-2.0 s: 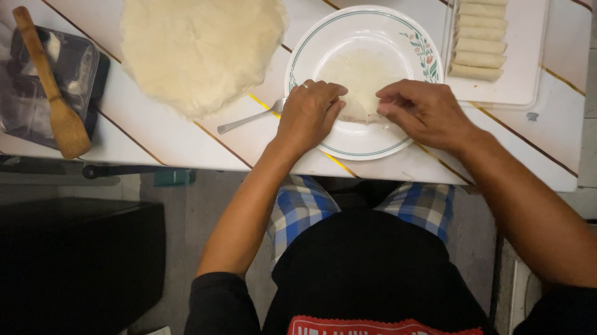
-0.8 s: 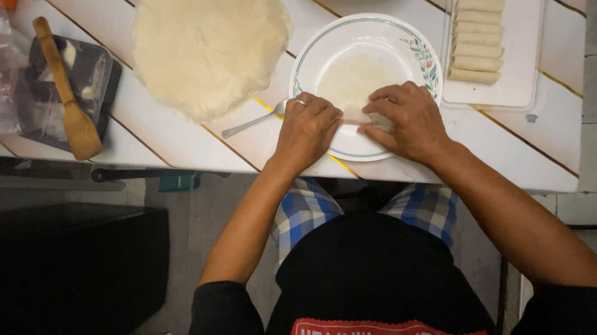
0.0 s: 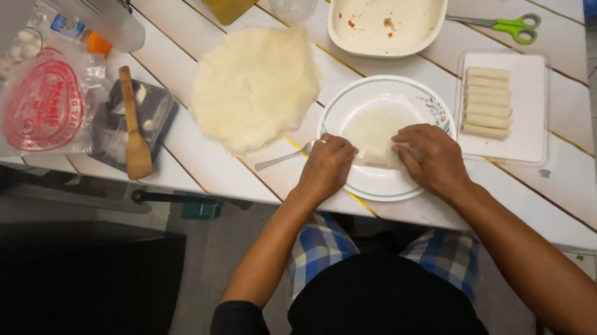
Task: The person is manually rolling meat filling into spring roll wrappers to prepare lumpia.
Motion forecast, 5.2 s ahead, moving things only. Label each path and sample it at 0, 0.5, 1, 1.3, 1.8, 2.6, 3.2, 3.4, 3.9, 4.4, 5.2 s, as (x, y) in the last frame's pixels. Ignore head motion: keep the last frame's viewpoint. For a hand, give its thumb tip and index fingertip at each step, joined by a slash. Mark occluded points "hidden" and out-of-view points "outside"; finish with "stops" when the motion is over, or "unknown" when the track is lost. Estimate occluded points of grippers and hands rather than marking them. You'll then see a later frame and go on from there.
thin spring roll wrapper with meat filling: (376, 140) (380, 137) (380, 138) (379, 137) (383, 136) (385, 137) (384, 137) (384, 137) (385, 139) (388, 139) (381, 137)
left hand: (350, 155)/(354, 152) (353, 154)/(357, 153) (367, 164)/(369, 157) (361, 162)/(362, 157) (375, 162)/(378, 159) (380, 162)/(382, 162) (381, 163)/(383, 161) (380, 162)/(383, 161) (384, 164)/(379, 163) stops
right hand: (398, 147)/(394, 140) (408, 152)/(404, 147) (390, 166)/(387, 161) (391, 165)/(389, 162) (393, 165)/(392, 158) (400, 163)/(399, 162) (396, 165)/(393, 163) (396, 165)/(395, 162) (413, 176)/(414, 150) (431, 143)/(432, 125) (406, 134)/(409, 134)

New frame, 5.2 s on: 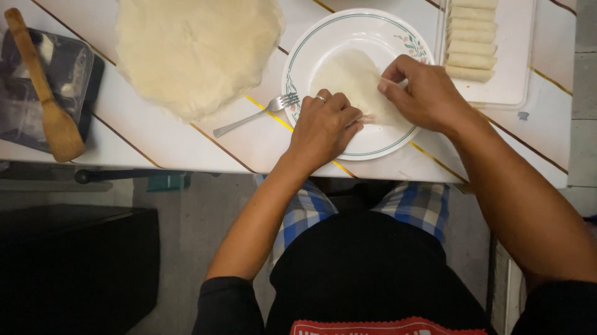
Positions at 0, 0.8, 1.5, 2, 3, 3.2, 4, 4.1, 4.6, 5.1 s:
right hand: (383, 84)/(387, 83) (380, 121)/(383, 73) (365, 104)/(376, 64) (377, 105)/(364, 74) (374, 80)/(374, 43) (370, 75)/(369, 41) (366, 61)/(373, 47) (373, 62)/(374, 53) (369, 101)/(370, 87) (375, 98)/(372, 93)

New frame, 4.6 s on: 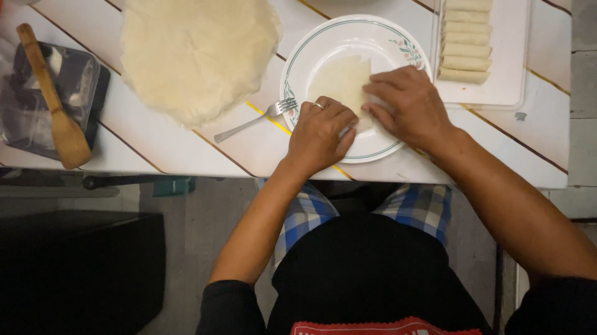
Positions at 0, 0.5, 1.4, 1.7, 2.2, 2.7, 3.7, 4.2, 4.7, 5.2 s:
left hand: (352, 127)/(351, 124) (353, 127)/(352, 124) (358, 131)/(359, 119) (358, 132)/(358, 118) (360, 130)/(358, 122) (360, 133)/(353, 123) (353, 135)/(354, 123) (350, 134)/(353, 114) (319, 130)/(322, 118) (320, 123)/(323, 118)
right hand: (365, 104)/(365, 91) (370, 101)/(367, 97) (368, 124)/(366, 116) (367, 127)/(365, 120) (365, 122)/(365, 97) (366, 108)/(362, 80) (365, 93)/(364, 88) (375, 109)/(366, 103) (354, 134)/(347, 119) (346, 125)/(342, 119)

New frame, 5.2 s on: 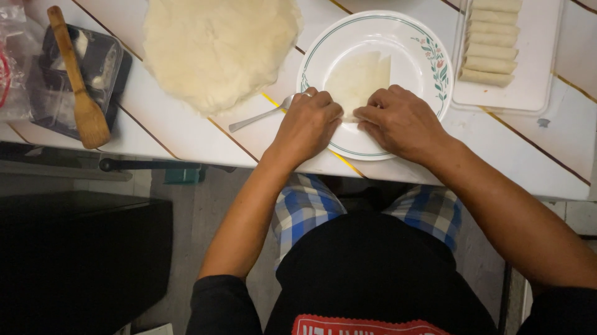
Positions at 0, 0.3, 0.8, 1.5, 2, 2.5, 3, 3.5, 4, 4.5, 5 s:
thin spring roll wrapper with meat filling: (361, 87) (362, 88) (363, 86) (369, 86) stops
left hand: (336, 118)/(339, 113) (338, 117)/(342, 114) (341, 113)/(346, 111) (355, 104)/(361, 91) (354, 102)/(364, 93) (354, 107)/(368, 98) (349, 112)/(356, 94) (368, 145)/(365, 120) (369, 139)/(368, 109) stops
right hand: (362, 121)/(359, 115) (363, 120)/(360, 114) (364, 121)/(359, 113) (365, 131)/(360, 114) (373, 136)/(368, 101) (355, 81)/(360, 73) (358, 86)/(367, 66) (363, 83)/(369, 64) (366, 85)/(374, 59) (397, 62)/(412, 32) (375, 89)/(390, 48)

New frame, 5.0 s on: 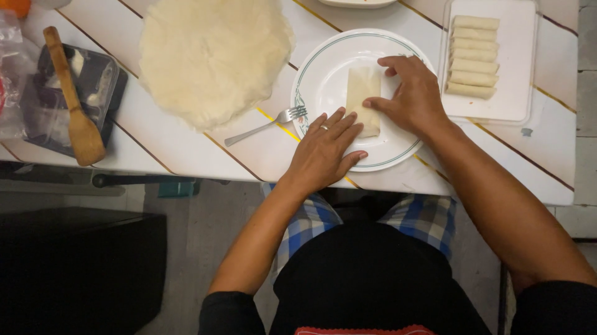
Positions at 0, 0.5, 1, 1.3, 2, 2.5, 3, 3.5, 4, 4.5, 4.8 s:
left hand: (364, 153)/(360, 127) (365, 154)/(358, 125) (364, 157)/(361, 126) (363, 157)/(361, 126) (344, 137)/(346, 117) (364, 163)/(358, 128) (350, 137)/(358, 127) (343, 120)/(358, 109) (343, 122)/(356, 109) (365, 134)/(358, 125) (372, 147)/(360, 119)
right hand: (367, 104)/(380, 65) (367, 107)/(379, 67) (365, 94)/(374, 54) (364, 97)/(377, 57) (361, 99)/(378, 61) (362, 98)/(377, 61) (365, 91)/(380, 61) (384, 112)/(381, 98) (388, 110)/(383, 95) (366, 90)/(374, 62) (370, 93)/(375, 64)

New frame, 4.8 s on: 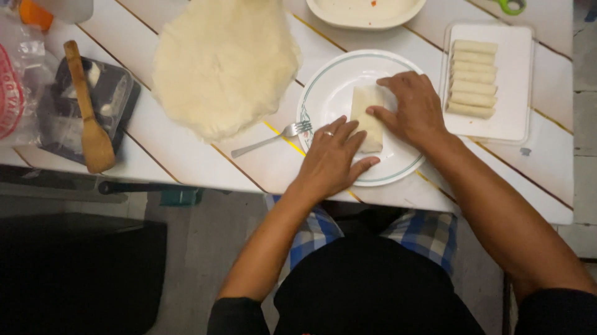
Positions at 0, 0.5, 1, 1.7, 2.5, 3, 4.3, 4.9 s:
left hand: (375, 161)/(364, 134) (380, 171)/(370, 137) (373, 164)/(358, 133) (359, 157)/(348, 123) (372, 158)/(361, 130) (379, 165)/(371, 133) (380, 167)/(374, 137) (380, 167)/(374, 137)
right hand: (373, 109)/(378, 82) (377, 103)/(380, 79) (308, 8)/outside outside outside (362, 124)/(357, 89) (375, 142)/(370, 100) (375, 121)/(365, 85)

